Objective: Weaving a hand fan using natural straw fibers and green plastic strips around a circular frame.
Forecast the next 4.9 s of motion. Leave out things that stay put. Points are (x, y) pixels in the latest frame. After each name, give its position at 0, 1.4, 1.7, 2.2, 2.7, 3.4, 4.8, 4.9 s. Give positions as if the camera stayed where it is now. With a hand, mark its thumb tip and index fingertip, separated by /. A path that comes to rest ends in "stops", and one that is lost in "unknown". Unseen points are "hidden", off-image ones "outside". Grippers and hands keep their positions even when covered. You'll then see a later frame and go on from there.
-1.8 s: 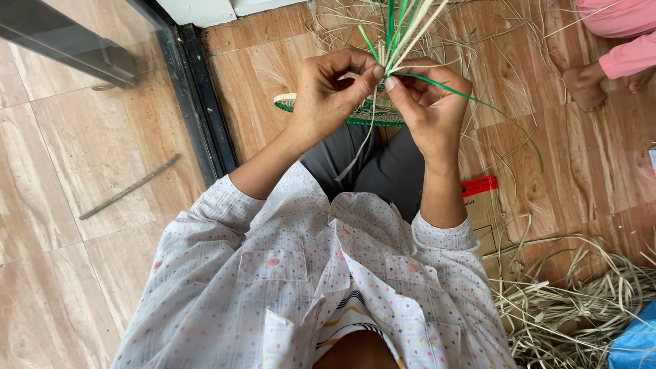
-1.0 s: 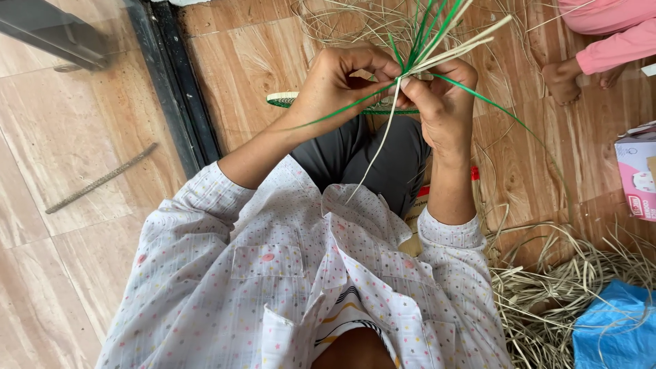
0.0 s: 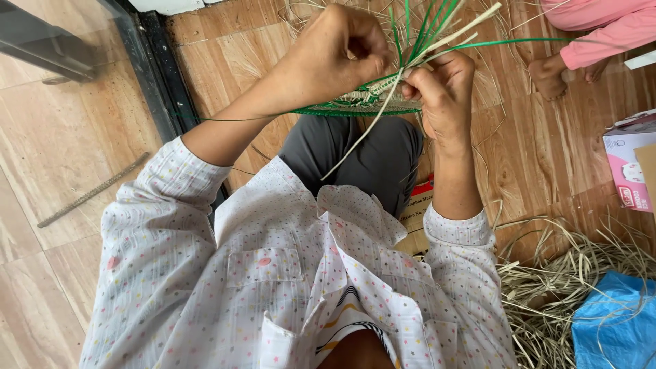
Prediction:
left hand: (385, 68)/(381, 65) (382, 65)/(385, 63) (394, 61)/(382, 64) (357, 85)/(361, 85) (373, 70)/(369, 76) (384, 74)/(392, 76) (388, 74)/(378, 62) (386, 75)/(375, 70)
right hand: (410, 73)/(411, 73) (400, 68)/(397, 62) (393, 67)/(393, 62) (397, 67)/(399, 67) (388, 74)/(389, 70) (404, 75)/(408, 65) (399, 76)/(404, 71) (397, 78)/(403, 75)

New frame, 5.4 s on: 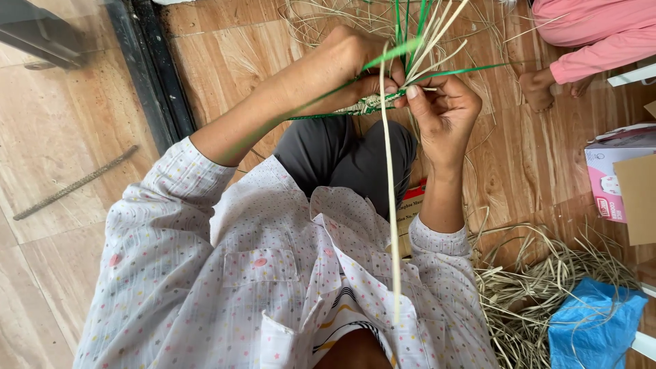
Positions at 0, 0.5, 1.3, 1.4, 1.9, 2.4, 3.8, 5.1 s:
woven straw and green plastic hand fan: (369, 103) (392, 102) (396, 104) (396, 104) (387, 99) (390, 98) (367, 101) (354, 121)
left hand: (390, 93)/(397, 88) (383, 92)/(387, 89) (374, 110)/(373, 105) (378, 108)/(381, 100) (403, 103)/(405, 86) (403, 104)/(410, 93) (399, 76)/(401, 65) (387, 125)/(417, 88)
right hand: (409, 91)/(416, 85) (412, 96)/(418, 91) (418, 101)/(424, 97) (418, 102)/(424, 97) (423, 95)/(429, 91) (421, 95)/(425, 90) (404, 83)/(414, 69) (418, 127)/(419, 114)

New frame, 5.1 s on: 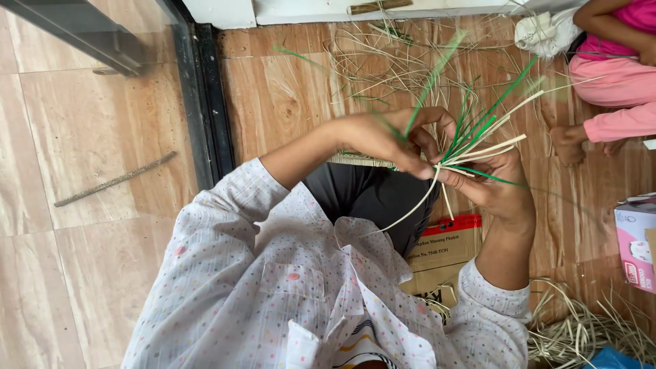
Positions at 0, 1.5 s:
woven straw and green plastic hand fan: (384, 162) (422, 117)
left hand: (416, 171)/(448, 141) outside
right hand: (444, 175)/(446, 163) (480, 95)/(483, 83)

